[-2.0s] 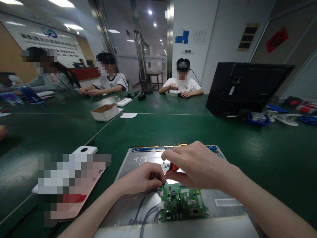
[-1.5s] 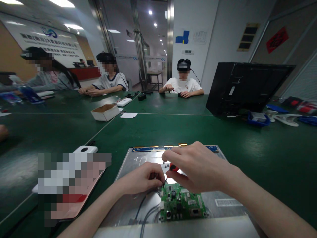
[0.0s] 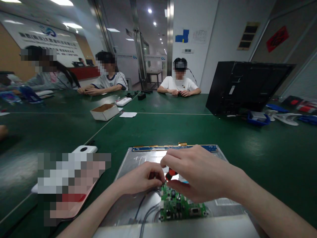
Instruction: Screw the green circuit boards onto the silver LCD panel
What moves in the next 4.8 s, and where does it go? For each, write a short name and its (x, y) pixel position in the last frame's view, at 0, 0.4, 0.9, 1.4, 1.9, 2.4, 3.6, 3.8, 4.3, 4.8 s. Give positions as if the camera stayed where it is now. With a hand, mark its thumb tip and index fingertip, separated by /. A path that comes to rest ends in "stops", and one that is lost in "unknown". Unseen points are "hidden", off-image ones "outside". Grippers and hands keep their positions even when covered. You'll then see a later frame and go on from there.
right hand: (171, 181)/(169, 175) (169, 176)/(170, 171) (169, 175)/(169, 170) (169, 174)/(169, 169) (171, 174)/(169, 170) (174, 178)/(168, 173) (173, 178)/(168, 172) (173, 176)/(168, 172) (175, 178)/(166, 173) (171, 177)/(168, 172)

